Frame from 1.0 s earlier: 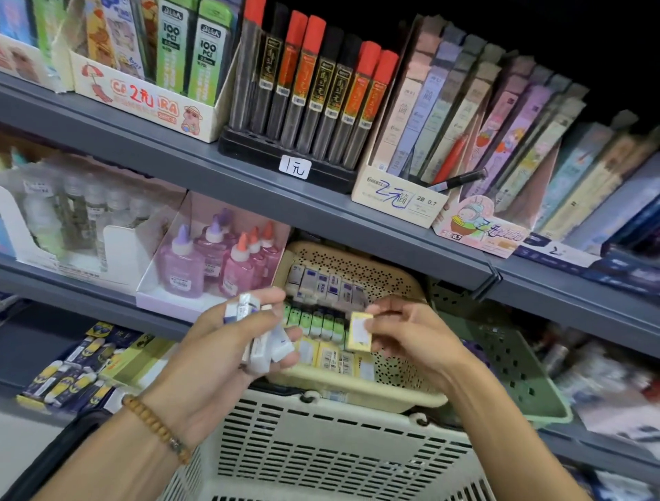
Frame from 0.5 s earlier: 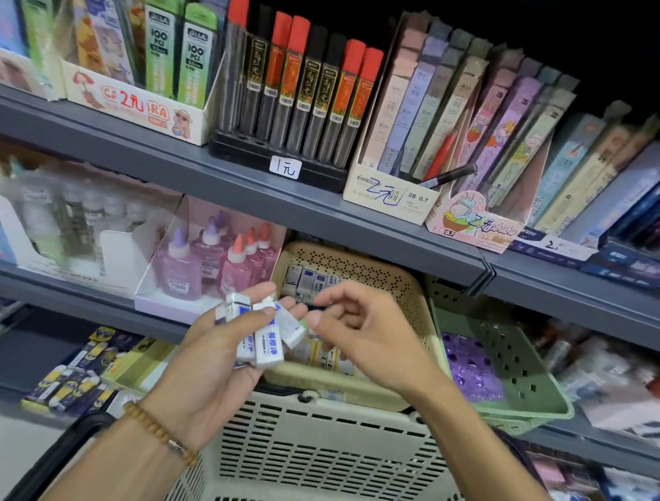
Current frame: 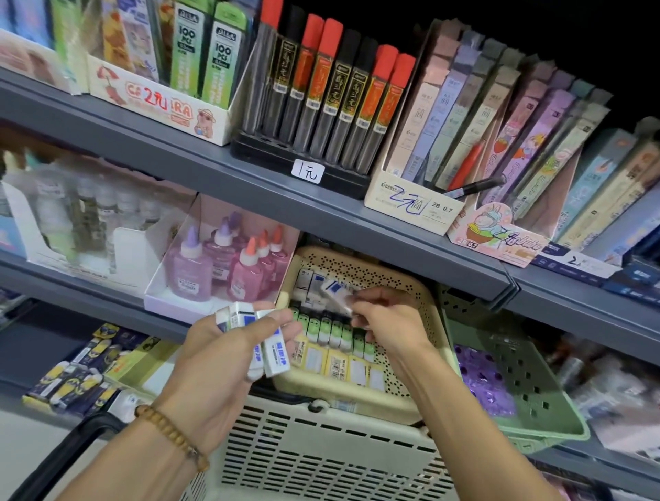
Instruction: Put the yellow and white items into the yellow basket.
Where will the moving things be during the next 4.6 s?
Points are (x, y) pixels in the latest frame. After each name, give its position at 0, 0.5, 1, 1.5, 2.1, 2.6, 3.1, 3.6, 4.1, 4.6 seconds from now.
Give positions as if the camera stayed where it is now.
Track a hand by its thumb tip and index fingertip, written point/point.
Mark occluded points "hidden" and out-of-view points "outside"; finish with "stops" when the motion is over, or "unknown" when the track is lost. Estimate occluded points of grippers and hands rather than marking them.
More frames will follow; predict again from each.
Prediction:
white and blue eraser: (274, 347) (272, 344) (299, 317) hidden hidden hidden hidden hidden hidden hidden
white and blue eraser: (244, 324) (235, 320) (255, 348) (275, 321) (339, 310) hidden hidden hidden hidden hidden
green and white eraser with dark sleeve: hidden hidden hidden (253, 349) (268, 353) (271, 339) (301, 333) (364, 322) (369, 345) (368, 345)
green and white eraser with dark sleeve: hidden hidden hidden hidden (251, 326) (249, 321) (253, 328) (263, 365) (285, 359) (323, 339)
left hand: (285, 320)/(282, 308) (270, 305)/(273, 306) (268, 308)/(270, 313) (282, 309)/(287, 306) (294, 334)/(287, 318) (287, 318)/(293, 320) (309, 343)/(303, 322) (284, 301)/(303, 333) (301, 312)/(306, 335) (327, 344)/(322, 340)
right hand: (348, 304)/(351, 301) (333, 299)/(334, 292) (295, 326)/(303, 306) (354, 294)/(342, 296) (345, 302)/(345, 298) (351, 296)/(355, 290) (312, 328)/(303, 321) (382, 314)/(381, 307) (365, 329)/(360, 322) (331, 330)/(329, 323)

